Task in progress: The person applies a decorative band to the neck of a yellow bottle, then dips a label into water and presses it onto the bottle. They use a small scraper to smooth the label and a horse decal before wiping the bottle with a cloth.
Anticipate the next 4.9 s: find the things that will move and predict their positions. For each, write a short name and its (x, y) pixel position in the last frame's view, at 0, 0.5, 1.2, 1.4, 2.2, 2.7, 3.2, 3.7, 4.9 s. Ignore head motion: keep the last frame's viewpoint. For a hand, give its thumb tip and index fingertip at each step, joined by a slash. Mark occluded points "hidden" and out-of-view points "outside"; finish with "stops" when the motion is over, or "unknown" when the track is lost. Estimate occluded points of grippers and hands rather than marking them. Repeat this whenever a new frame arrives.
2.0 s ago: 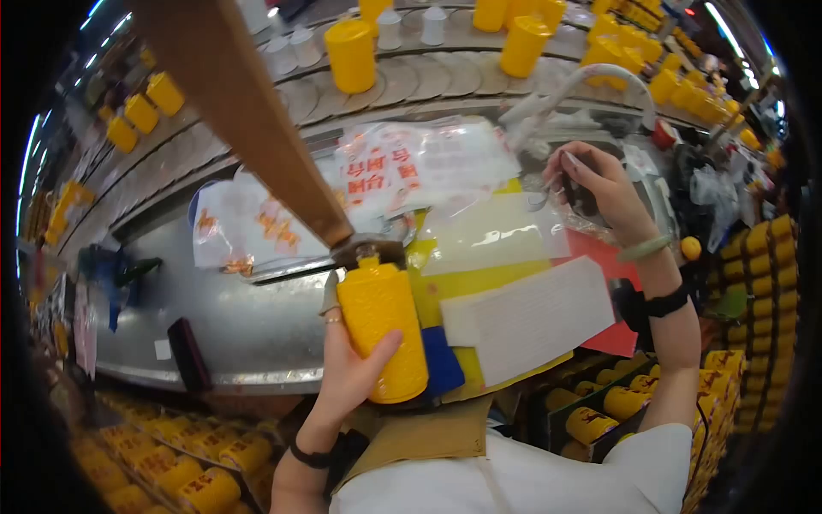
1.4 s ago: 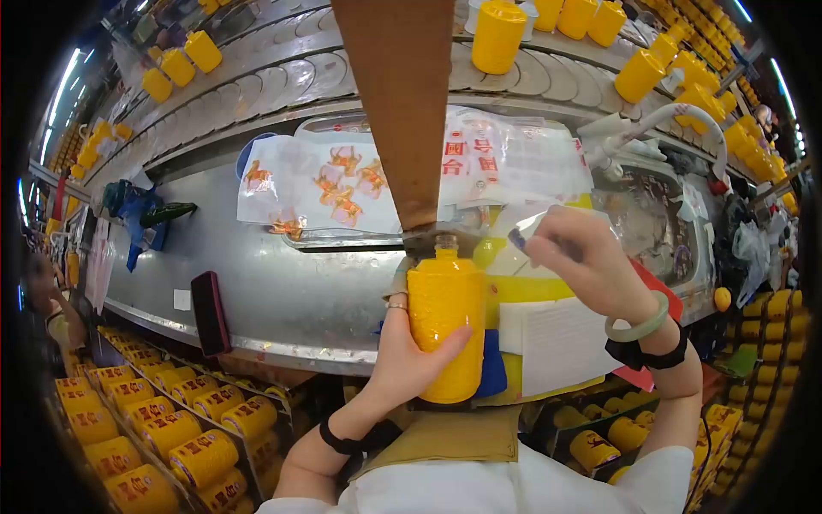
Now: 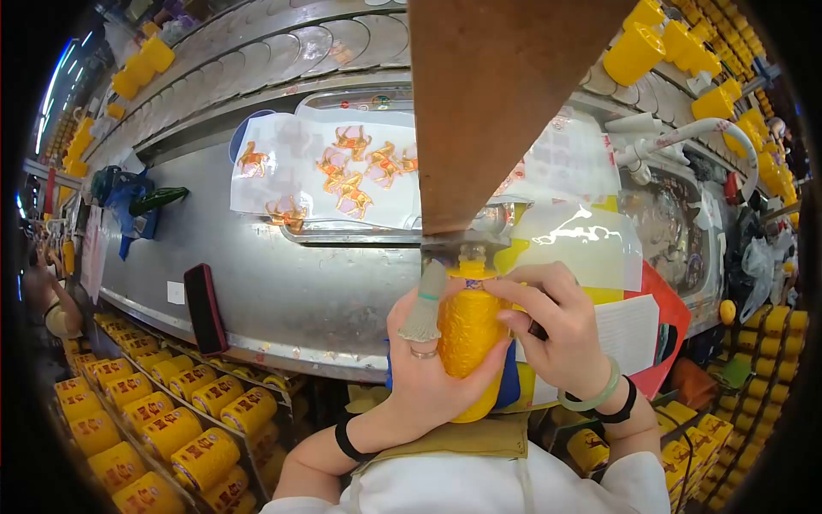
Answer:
small dark scraper: (537, 330) (550, 314) (549, 322) (560, 316) (542, 326) (555, 321) (553, 320) (540, 328) (552, 325)
left hand: (498, 347)/(460, 285) (488, 339)/(447, 278) (482, 353)/(450, 287) (478, 357)/(440, 284) (496, 351)/(456, 283) (480, 351)/(439, 281) (472, 358)/(439, 282) (493, 349)/(465, 290) (476, 347)/(446, 284)
right hand: (501, 319)/(491, 290) (514, 299)/(511, 287) (511, 303)/(505, 284) (526, 298)/(519, 277) (506, 303)/(498, 285) (521, 294)/(515, 282) (521, 298)/(516, 286) (502, 305)/(499, 287) (514, 301)/(507, 282)

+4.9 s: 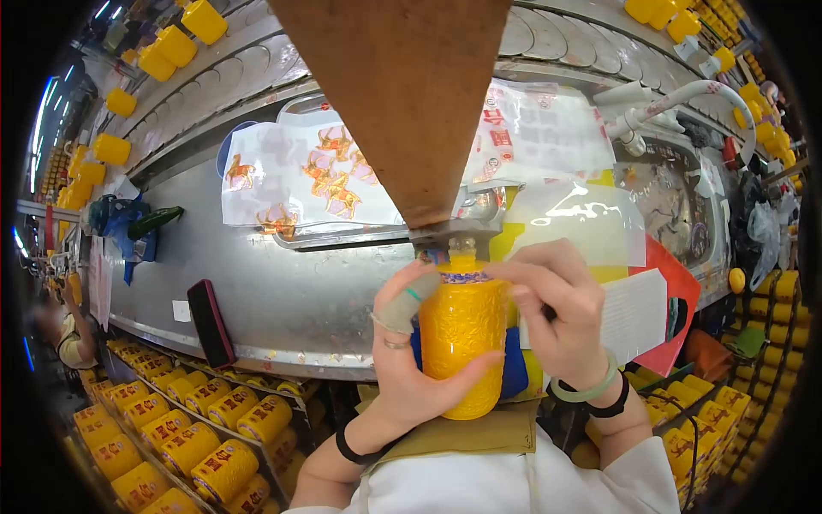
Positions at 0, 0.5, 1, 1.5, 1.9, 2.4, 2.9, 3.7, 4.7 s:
purple patterned decal band: (464, 278) (462, 277) (462, 278) (464, 279) (463, 275) (477, 277) (483, 274) (463, 277) (485, 275)
small dark scraper: (547, 312) (535, 324) (533, 324) (548, 318) (561, 313) (557, 343) (511, 426) (526, 333) hidden
left hand: (473, 340)/(433, 278) (466, 340)/(440, 287) (465, 338)/(443, 287) (465, 340)/(442, 283) (420, 339)/(414, 269) (395, 292)/(447, 260) (396, 291)/(448, 269) (432, 328)/(443, 282) (400, 302)/(445, 268)
right hand: (506, 290)/(496, 270) (499, 309)/(486, 276) (493, 308)/(482, 277) unknown

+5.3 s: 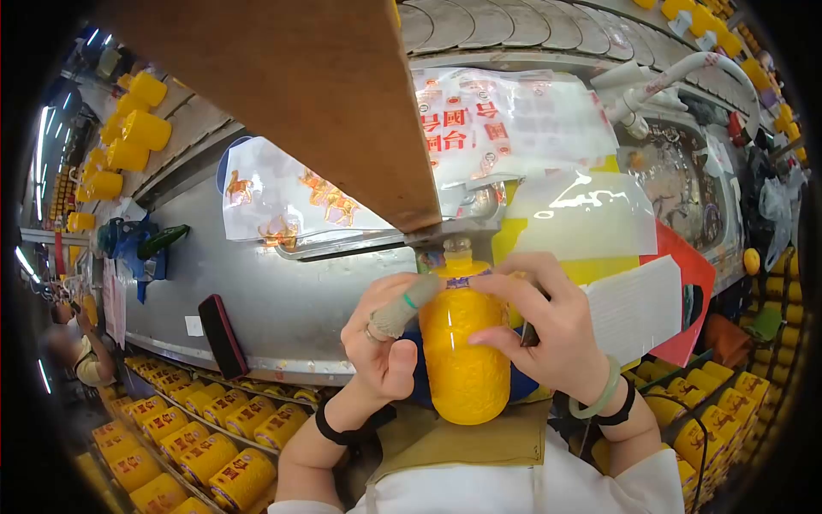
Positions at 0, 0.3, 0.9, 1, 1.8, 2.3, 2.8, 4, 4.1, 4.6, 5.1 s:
purple patterned decal band: (457, 281) (481, 276) (482, 275) (483, 276) (468, 280) (459, 281) (468, 282) (484, 277) (484, 278) (480, 277) (487, 274)
small dark scraper: (529, 335) (524, 367) (513, 413) (512, 408) (512, 397) (529, 345) (543, 331) (514, 413) hidden hidden hidden
left hand: (407, 342)/(427, 283) (429, 314)/(450, 281) (385, 290)/(414, 251) (371, 280)/(435, 266) (441, 336)/(438, 273) (460, 331)/(442, 285) (451, 336)/(430, 285) (396, 301)/(436, 263) (398, 301)/(443, 269) (402, 290)/(424, 255) (412, 301)/(420, 250)
right hand: (469, 340)/(481, 285) (497, 375)/(519, 305) (495, 400)/(511, 328) (499, 402)/(504, 335) (477, 398)/(513, 320) (471, 359)/(481, 283) (480, 352)/(509, 268) (498, 399)/(514, 333) (498, 386)/(505, 322) (486, 392)/(511, 317) (505, 394)/(498, 344)

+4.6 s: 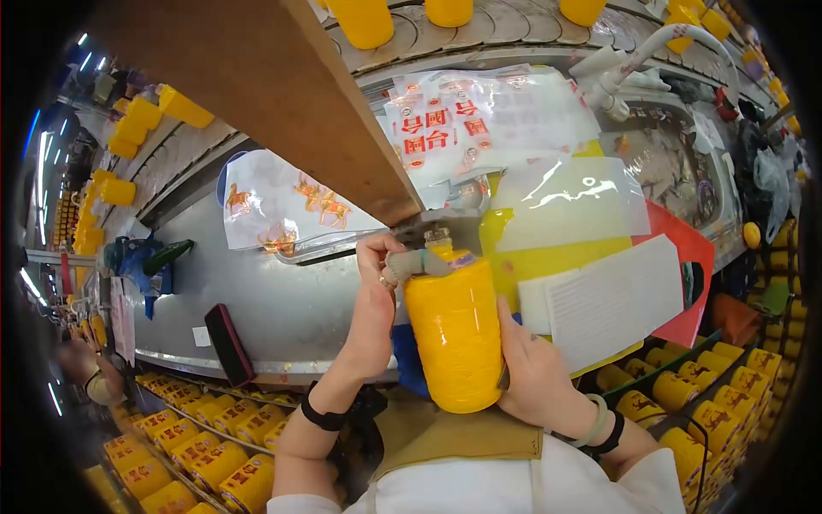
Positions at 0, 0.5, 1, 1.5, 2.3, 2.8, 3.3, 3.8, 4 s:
white translucent cover sheet: (614, 298) (614, 298) (614, 298) (614, 298) (614, 298) (614, 298) (614, 298) (615, 318) (622, 308)
small dark scraper: hidden hidden (511, 379) hidden hidden hidden hidden (588, 379) (572, 363)
left hand: (386, 277)/(408, 246) (394, 285)/(405, 242) (352, 280)/(414, 253) (375, 280)/(417, 248) (352, 269)/(409, 253) (396, 271)/(409, 247) (353, 332)/(368, 257) (370, 367)/(377, 305) (372, 353)/(377, 303)
right hand: (483, 380)/(499, 302) (499, 380)/(485, 326) (493, 378)/(503, 307) (500, 377)/(498, 311) (492, 377)/(494, 302) (500, 376)/(478, 330) (528, 389)/(555, 331) (572, 372)/(587, 361) (555, 361)/(573, 355)

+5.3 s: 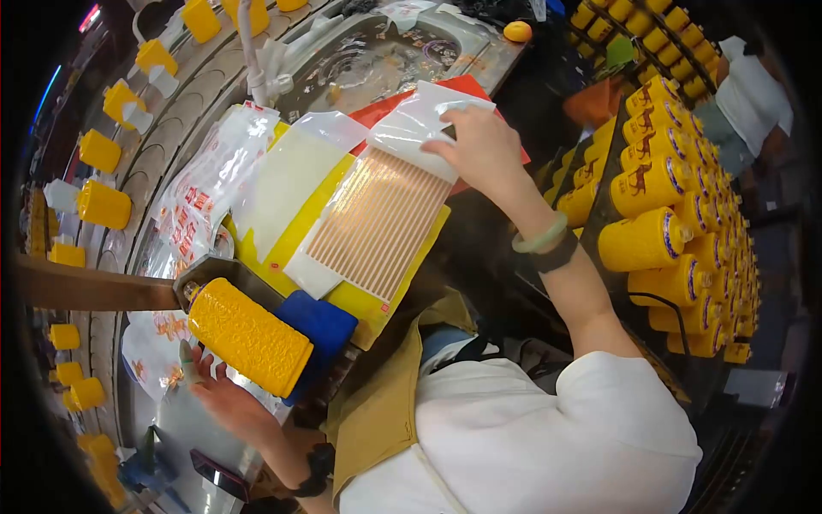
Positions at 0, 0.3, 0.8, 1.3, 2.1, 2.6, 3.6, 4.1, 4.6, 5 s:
white translucent cover sheet: (421, 126) (422, 121) (418, 82) (563, 309) hidden hidden hidden hidden hidden hidden
thin gold decal strip: hidden hidden hidden hidden hidden (318, 228) (295, 256) (292, 376) stops
small dark scraper: hidden hidden hidden hidden hidden hidden (317, 278) (310, 351) hidden hidden
left hand: (191, 388)/(186, 350) (184, 394)/(176, 358) (176, 393)/(170, 358) (141, 358)/(140, 327) (241, 404)/(211, 368) (311, 378)/(232, 369) (299, 373)/(238, 365) (296, 388)/(233, 368) stops
right hand: (432, 143)/(447, 123) (435, 130)/(442, 118) (449, 111)/(449, 94) (581, 343)/(575, 319) (326, 229)/(328, 217) (320, 220)/(318, 211) (304, 291)/(304, 286) (296, 373)/(299, 364) (300, 364)/(305, 354) (301, 363)/(307, 354)

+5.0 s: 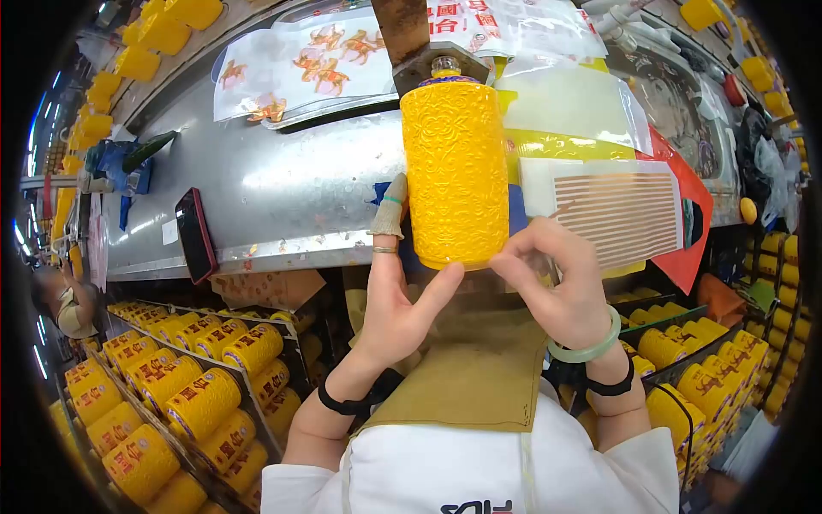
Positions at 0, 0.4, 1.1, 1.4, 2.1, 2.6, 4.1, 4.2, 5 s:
thin gold decal strip: (477, 267) (476, 267) (483, 266) (495, 264) (480, 266) stops
left hand: (458, 268)/(402, 183) (452, 283)/(447, 253) (447, 266)/(466, 258) (458, 267)/(476, 264) (441, 256)/(430, 234) (459, 263)/(460, 246) (464, 261)/(481, 256) (461, 263)/(473, 255) (446, 266)/(456, 265)
right hand: (499, 264)/(512, 262) (497, 264)/(512, 263) (507, 263)/(518, 261) (518, 262)/(526, 258) (519, 258)/(526, 254) (517, 257)/(524, 253) stops

